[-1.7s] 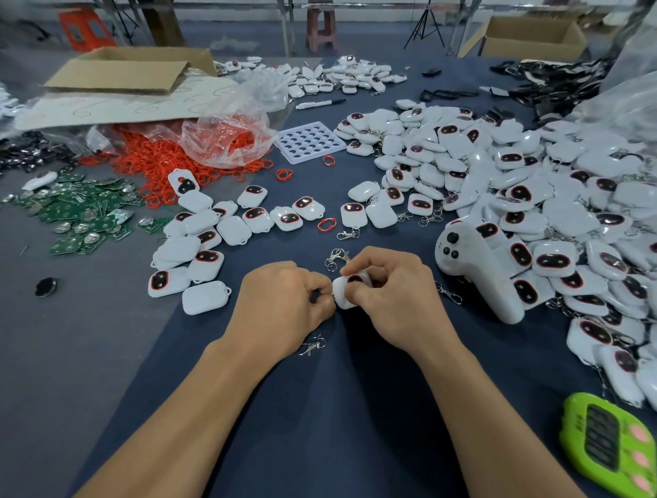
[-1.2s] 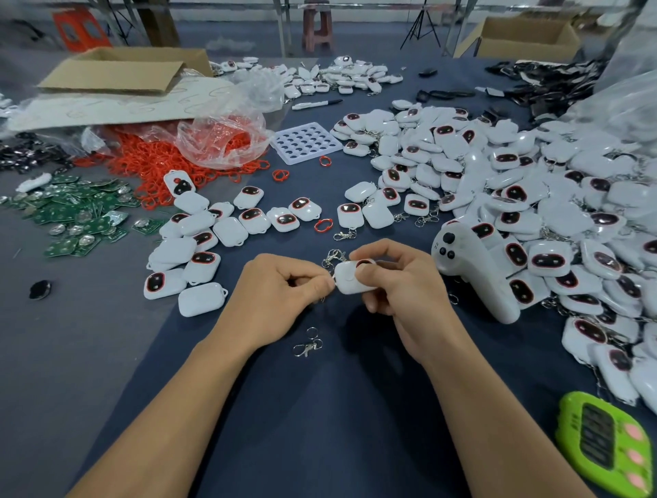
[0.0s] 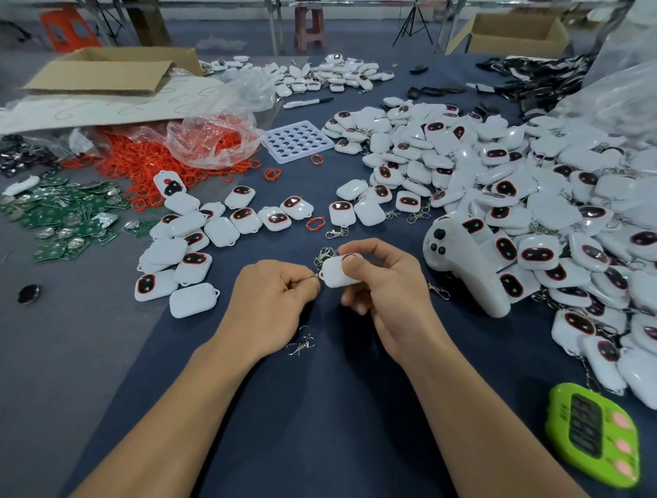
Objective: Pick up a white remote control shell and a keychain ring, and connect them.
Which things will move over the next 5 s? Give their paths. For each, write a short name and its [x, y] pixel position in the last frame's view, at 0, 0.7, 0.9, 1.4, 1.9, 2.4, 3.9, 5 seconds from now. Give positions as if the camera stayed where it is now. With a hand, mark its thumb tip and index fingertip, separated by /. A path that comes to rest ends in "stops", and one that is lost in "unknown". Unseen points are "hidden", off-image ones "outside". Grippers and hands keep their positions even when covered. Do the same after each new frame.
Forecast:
white remote shell: [341, 270] [338, 262] [340, 268] [340, 267] [339, 271] [346, 263] [344, 267] [547, 82]
metal keychain ring with clasp: [316, 275] [316, 262] [320, 275] [320, 275] [317, 273] [327, 271] [322, 273] hidden
left hand: [314, 282]/[296, 301] [312, 265]/[315, 282] [314, 276]/[301, 297] [314, 276]/[296, 296] [313, 274]/[306, 289] [325, 273]/[322, 291] [311, 277]/[297, 298] [292, 267]/[305, 256]
right hand: [342, 266]/[338, 258] [343, 257]/[334, 256] [338, 263]/[335, 264] [346, 260]/[334, 262] [341, 265]/[335, 269] [355, 251]/[340, 263] [351, 256]/[340, 267] [367, 261]/[373, 213]

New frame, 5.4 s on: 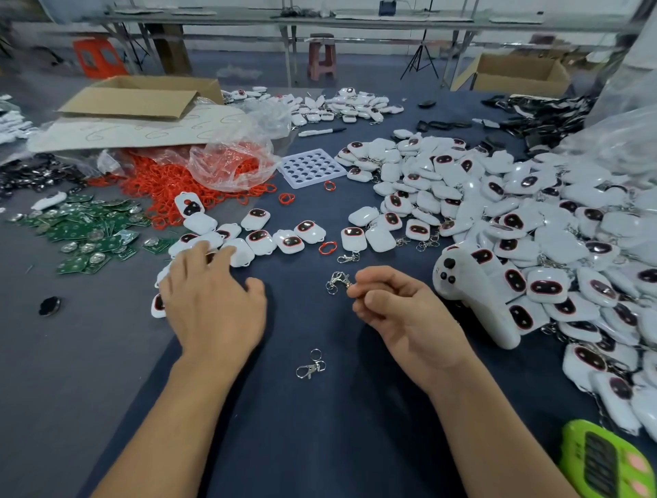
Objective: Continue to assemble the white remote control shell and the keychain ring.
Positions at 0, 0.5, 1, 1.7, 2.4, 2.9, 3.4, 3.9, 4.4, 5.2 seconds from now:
white remote shell: hidden hidden hidden [376, 285] [360, 303] [364, 283] [380, 287] [394, 286] [403, 287] [380, 300]
metal keychain ring with clasp: [311, 366] [311, 366] [311, 366] [316, 355] [331, 329] [366, 347] [366, 347] [366, 347] [362, 348] [347, 305]
left hand: [248, 280]/[229, 254] [262, 283]/[281, 266] [325, 296]/[349, 292] [326, 369]/[346, 338] [337, 326]/[341, 329] [332, 281]/[343, 275] [323, 300]/[345, 293] [316, 302]/[346, 290] [371, 347]/[382, 348] [339, 305]/[352, 297]
right hand: [361, 302]/[357, 280] [362, 301]/[353, 283] [332, 325]/[317, 283] [360, 286]/[371, 288] [348, 305]/[350, 305] [345, 293]/[339, 274] [349, 293]/[352, 275] [363, 282]/[369, 287] [370, 291]/[375, 291] [346, 311]/[351, 295]

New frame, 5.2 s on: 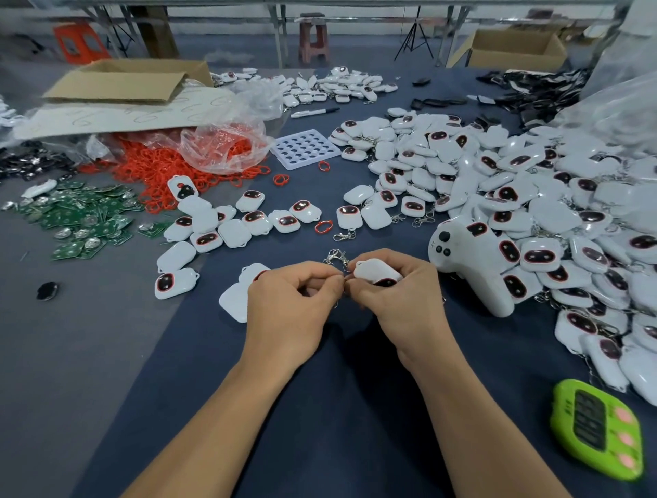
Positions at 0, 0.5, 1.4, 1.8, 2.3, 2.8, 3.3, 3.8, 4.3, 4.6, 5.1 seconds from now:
white remote shell: [377, 273] [386, 269] [373, 275] [367, 280] [376, 278] [374, 281] [369, 278] [367, 273] [356, 280] stops
metal keychain ring with clasp: [344, 279] [347, 282] [337, 281] [336, 284] [341, 287] [344, 292] [336, 290] [333, 294] [330, 299] [330, 299] [335, 301]
left hand: [336, 280]/[349, 271] [339, 278]/[347, 270] [328, 281]/[337, 278] [328, 283]/[341, 274] [331, 286]/[344, 284] [331, 295]/[345, 292] [323, 293]/[333, 288] [328, 302]/[330, 305] [328, 302]/[330, 307] [328, 301]/[328, 309] [329, 296]/[329, 307]
right hand: [343, 286]/[348, 269] [348, 274]/[354, 261] [337, 280]/[338, 274] [339, 282]/[335, 283] [345, 279]/[342, 269] [348, 284]/[341, 279] [340, 285]/[334, 279] [356, 276]/[354, 263] [349, 279]/[352, 268] [349, 277]/[353, 266] [349, 284]/[352, 273]

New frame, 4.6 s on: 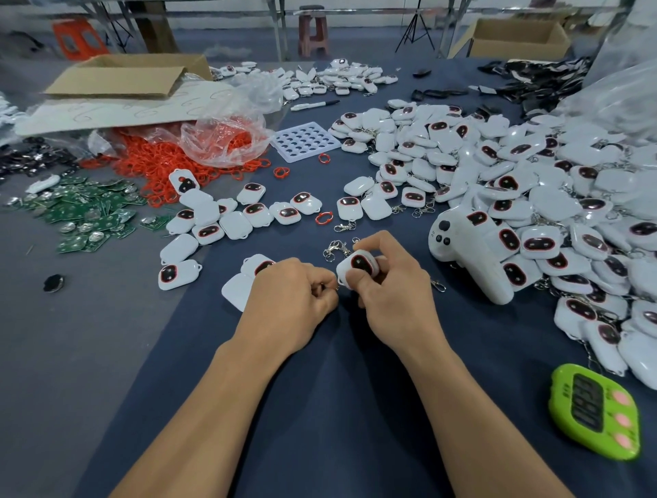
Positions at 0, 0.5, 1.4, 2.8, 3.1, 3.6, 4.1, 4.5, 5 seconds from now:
white remote shell: [357, 269] [354, 273] [369, 271] [365, 263] [365, 266] [368, 263] [361, 266] [369, 262] [372, 259]
metal keychain ring with clasp: [331, 289] [336, 290] [346, 282] [342, 273] [339, 280] [345, 272] [341, 281] [344, 269] [350, 269]
left hand: [329, 291]/[329, 298] [330, 285]/[330, 297] [342, 276]/[356, 273] [344, 273]/[351, 271] [336, 276]/[334, 297] [345, 275]/[355, 275] [329, 278]/[329, 298] [340, 273]/[343, 287] [344, 272]/[354, 278]
right hand: [349, 267]/[354, 255] [350, 273]/[352, 262] [363, 272]/[372, 262] [358, 266]/[364, 254] [355, 270]/[364, 254] [361, 267]/[366, 251] [349, 272]/[357, 260] [362, 265]/[367, 250] [363, 260]/[368, 247]

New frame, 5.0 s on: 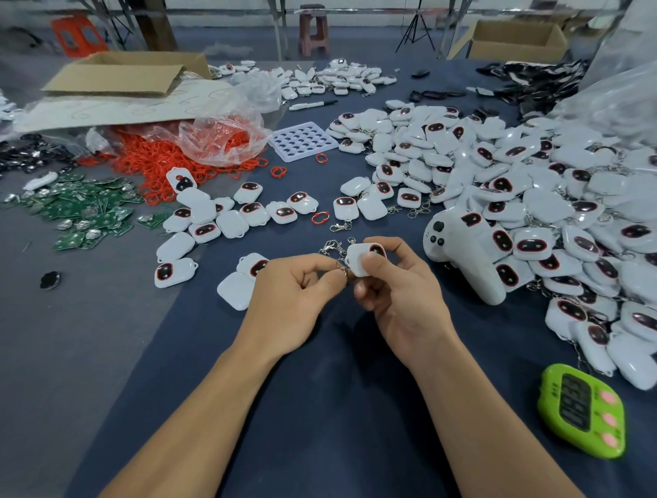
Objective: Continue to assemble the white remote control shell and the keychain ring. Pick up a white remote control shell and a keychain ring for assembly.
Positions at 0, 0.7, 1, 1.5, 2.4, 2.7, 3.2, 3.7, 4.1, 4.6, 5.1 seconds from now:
white remote shell: [254, 266] [254, 266] [254, 266] [254, 266] [268, 261] [313, 262] [410, 277] [343, 280] [366, 260] [369, 272] [363, 277]
metal keychain ring with clasp: hidden hidden hidden hidden [424, 282] [424, 282] [393, 279] [364, 277] [342, 275] [334, 278] [333, 275]
left hand: [338, 272]/[348, 278] [336, 275]/[329, 294] [333, 273]/[335, 286] [326, 274]/[339, 257] [274, 275]/[270, 232] [318, 288]/[329, 245] [325, 282]/[325, 249] [326, 279]/[335, 267] [348, 287]/[352, 268] [324, 276]/[335, 272] [324, 280]/[338, 270]
right hand: [357, 260]/[363, 247] [354, 266]/[360, 253] [356, 265]/[361, 253] [351, 269]/[355, 255] [345, 279]/[331, 261] [306, 268]/[301, 246] [416, 282]/[398, 274] [352, 292]/[325, 284] [353, 274]/[346, 254] [346, 282]/[347, 276] [340, 284]/[332, 280]

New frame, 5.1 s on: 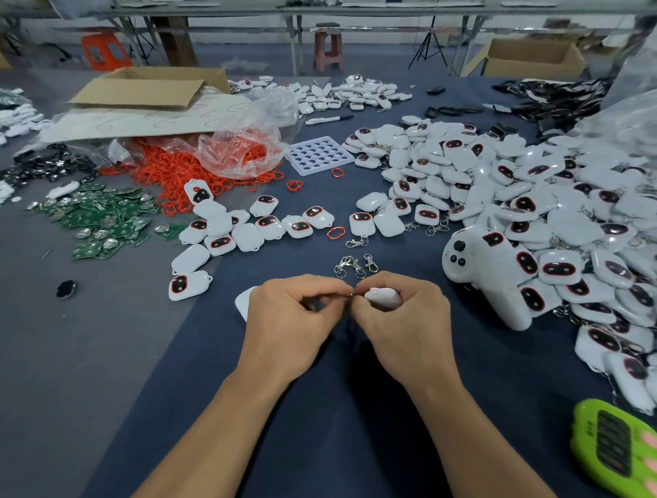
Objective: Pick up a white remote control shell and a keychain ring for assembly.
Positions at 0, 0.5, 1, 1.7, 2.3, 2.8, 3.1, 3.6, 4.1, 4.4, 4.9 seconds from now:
white remote shell: [383, 298] [388, 299] [388, 301] [391, 300] [392, 302] [399, 298] [389, 286] [375, 295] [374, 298] stops
metal keychain ring with clasp: [351, 295] [351, 290] [355, 292] [354, 298] [357, 314] [325, 281] [350, 308] [353, 311] [352, 312] [351, 309] hidden
left hand: [341, 298]/[356, 290] [350, 300]/[352, 290] [345, 300]/[357, 290] [345, 297]/[355, 289] [350, 315]/[360, 309] [322, 293]/[327, 281] [347, 312]/[341, 319] [347, 314]/[350, 318] [349, 310]/[360, 311] [350, 309]/[357, 314] [357, 306]/[349, 317]
right hand: [357, 304]/[350, 300] [358, 302]/[352, 294] [355, 303]/[357, 302] [358, 299]/[356, 291] [363, 307]/[354, 300] [366, 298]/[361, 273] [378, 297]/[373, 277] [367, 295]/[361, 283] [371, 297]/[362, 289] [370, 296]/[362, 291] [364, 302]/[365, 294]

